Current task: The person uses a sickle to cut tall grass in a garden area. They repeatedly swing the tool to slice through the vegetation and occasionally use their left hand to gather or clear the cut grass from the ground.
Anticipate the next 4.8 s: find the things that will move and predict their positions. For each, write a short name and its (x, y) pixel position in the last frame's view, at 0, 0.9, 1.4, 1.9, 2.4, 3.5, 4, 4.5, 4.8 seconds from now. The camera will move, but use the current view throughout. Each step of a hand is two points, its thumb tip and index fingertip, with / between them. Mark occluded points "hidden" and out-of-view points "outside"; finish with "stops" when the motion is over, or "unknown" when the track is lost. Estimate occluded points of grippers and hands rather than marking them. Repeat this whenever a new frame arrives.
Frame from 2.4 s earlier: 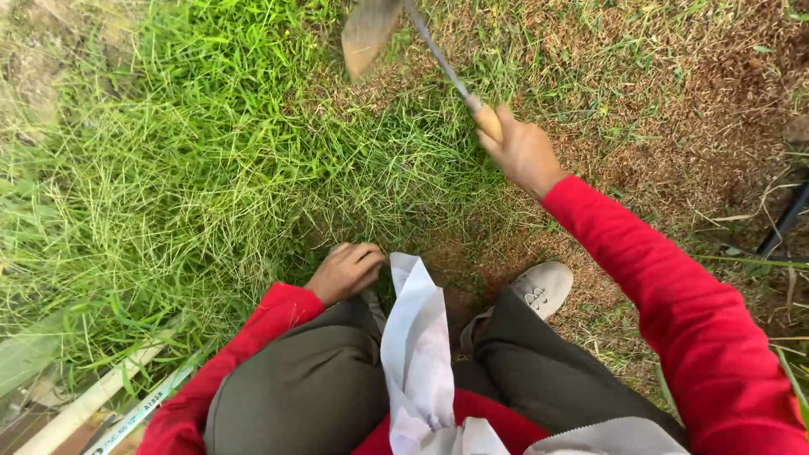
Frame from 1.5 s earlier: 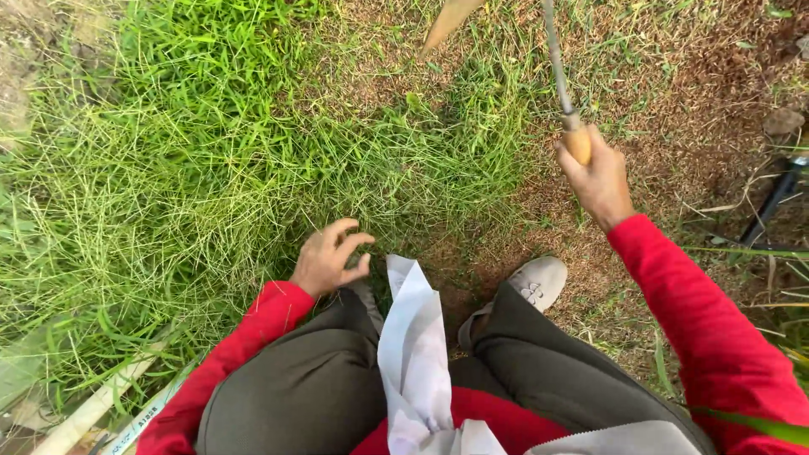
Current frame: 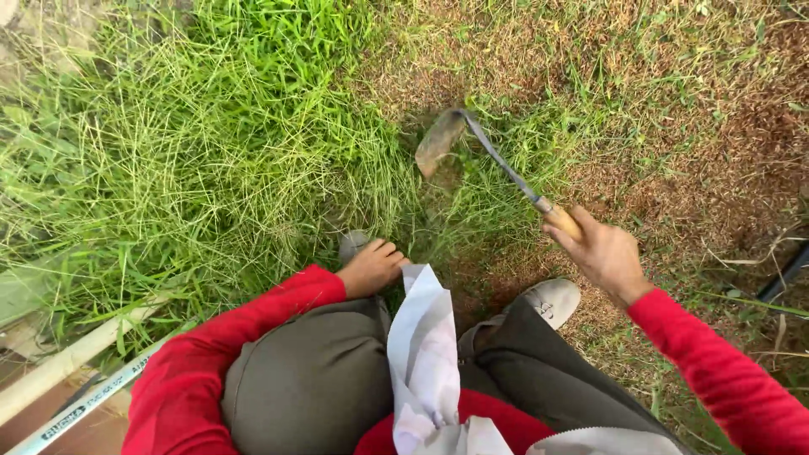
sickle with wooden handle: (498, 158) (468, 101) (494, 93) (529, 156) (555, 152) (421, 95) (427, 130) (460, 147) (423, 85)
left hand: (398, 272)/(404, 264) (390, 281)/(410, 280) (397, 296)/(401, 285) (391, 281)/(410, 273) (391, 139)/(386, 124) (363, 216)/(361, 207) (368, 225)/(367, 217) (371, 236)/(373, 221) (372, 243)/(375, 214)
right hand: (549, 229)/(570, 223) (510, 189)/(523, 180) (508, 179)/(524, 172) (590, 232)/(608, 224) (591, 225)/(609, 218) (465, 186)/(483, 174) (477, 207)/(489, 202) (505, 227)/(513, 209) (473, 169)/(486, 153)

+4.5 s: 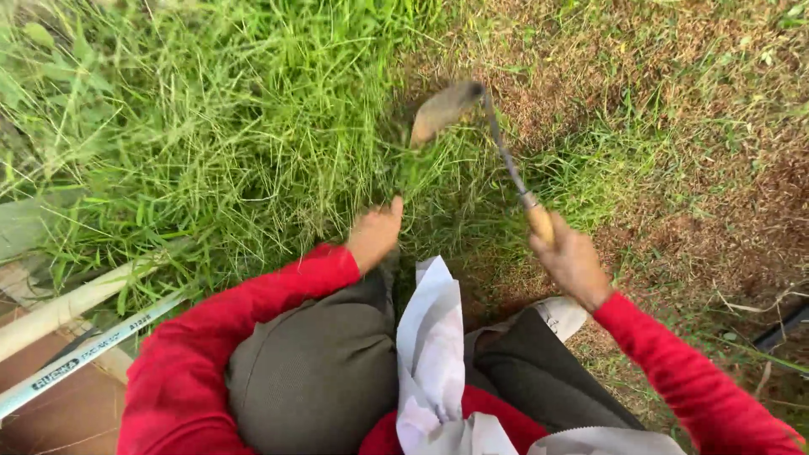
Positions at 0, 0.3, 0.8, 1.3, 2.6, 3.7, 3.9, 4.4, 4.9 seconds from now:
sickle with wooden handle: (501, 144) (479, 73) (577, 180) (495, 111) (593, 83) (547, 171) (568, 110) (494, 116) (487, 139)
left hand: (389, 219)/(393, 204) (389, 226)/(396, 197) (413, 232)/(402, 217) (408, 216)/(407, 218) (397, 225)/(408, 194) (401, 266)/(402, 258) (398, 272)/(417, 269) (401, 285)/(413, 283) (402, 284)/(413, 283)
right hand: (532, 233)/(542, 217) (514, 170)/(529, 155) (627, 257)/(646, 258) (550, 180)/(567, 172) (569, 177)/(587, 164) (592, 253)/(610, 253) (573, 209)/(594, 206) (540, 214)/(556, 207) (548, 225)/(564, 214)

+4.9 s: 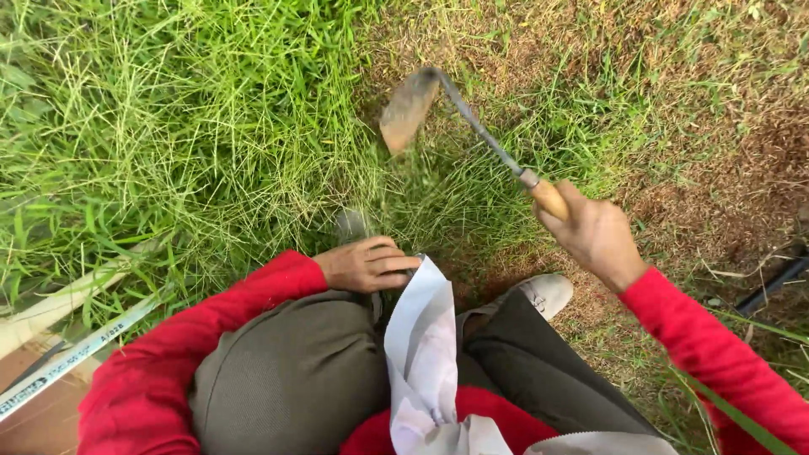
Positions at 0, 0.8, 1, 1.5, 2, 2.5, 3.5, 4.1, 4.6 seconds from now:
sickle with wooden handle: (475, 124) (559, 169) (562, 115) (473, 144) (482, 127) (536, 152) (472, 128) (578, 191) (539, 73)
right hand: (539, 211)/(555, 199) (605, 248)/(620, 231) (596, 222)/(605, 219) (534, 206)/(557, 197) (537, 194)/(556, 187) (570, 235)/(585, 229) (514, 188)/(531, 180) (620, 258)/(640, 255) (553, 149)/(574, 145)

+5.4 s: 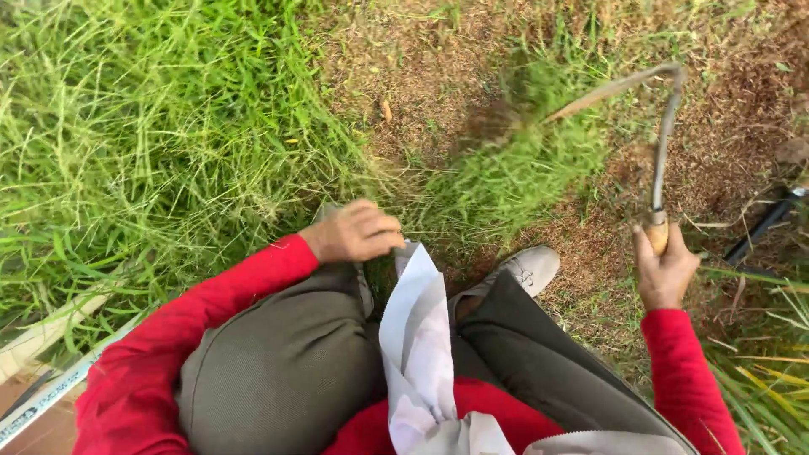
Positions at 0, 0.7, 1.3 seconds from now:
sickle with wooden handle: (664, 142) (726, 148) (726, 148)
bunch of cut green grass: (525, 162) (525, 162) (574, 138)
left hand: (387, 243)/(400, 240) (519, 150)/(470, 94) (555, 220)/(544, 169)
right hand: (637, 226)/(646, 235) (597, 169)/(633, 165) (573, 151)/(567, 147)

